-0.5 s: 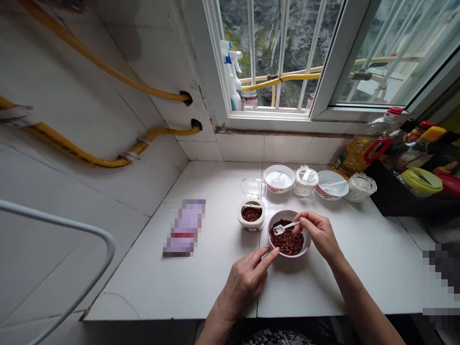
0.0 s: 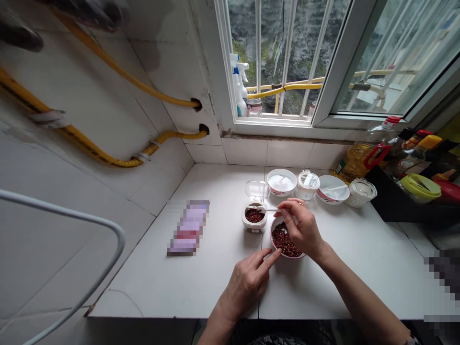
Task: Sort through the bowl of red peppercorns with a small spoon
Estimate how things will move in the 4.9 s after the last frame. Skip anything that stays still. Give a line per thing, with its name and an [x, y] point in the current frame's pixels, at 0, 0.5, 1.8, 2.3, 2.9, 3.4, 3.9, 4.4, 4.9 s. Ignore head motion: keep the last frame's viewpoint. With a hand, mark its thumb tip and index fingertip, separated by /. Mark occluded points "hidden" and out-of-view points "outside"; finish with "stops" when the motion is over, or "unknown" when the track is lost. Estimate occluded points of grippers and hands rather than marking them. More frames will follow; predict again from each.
small white plastic spoon: [269, 210] [296, 232] [292, 235] [289, 235] [291, 233] [291, 232] [289, 227] [271, 215] [285, 232]
right hand: [282, 211]/[277, 212] [303, 220]/[300, 226] [299, 222]/[295, 231] [297, 223]/[294, 231] [298, 220]/[296, 229] [298, 220]/[296, 228] [299, 215]/[297, 219] [287, 220]/[277, 220] [295, 223]/[290, 230]

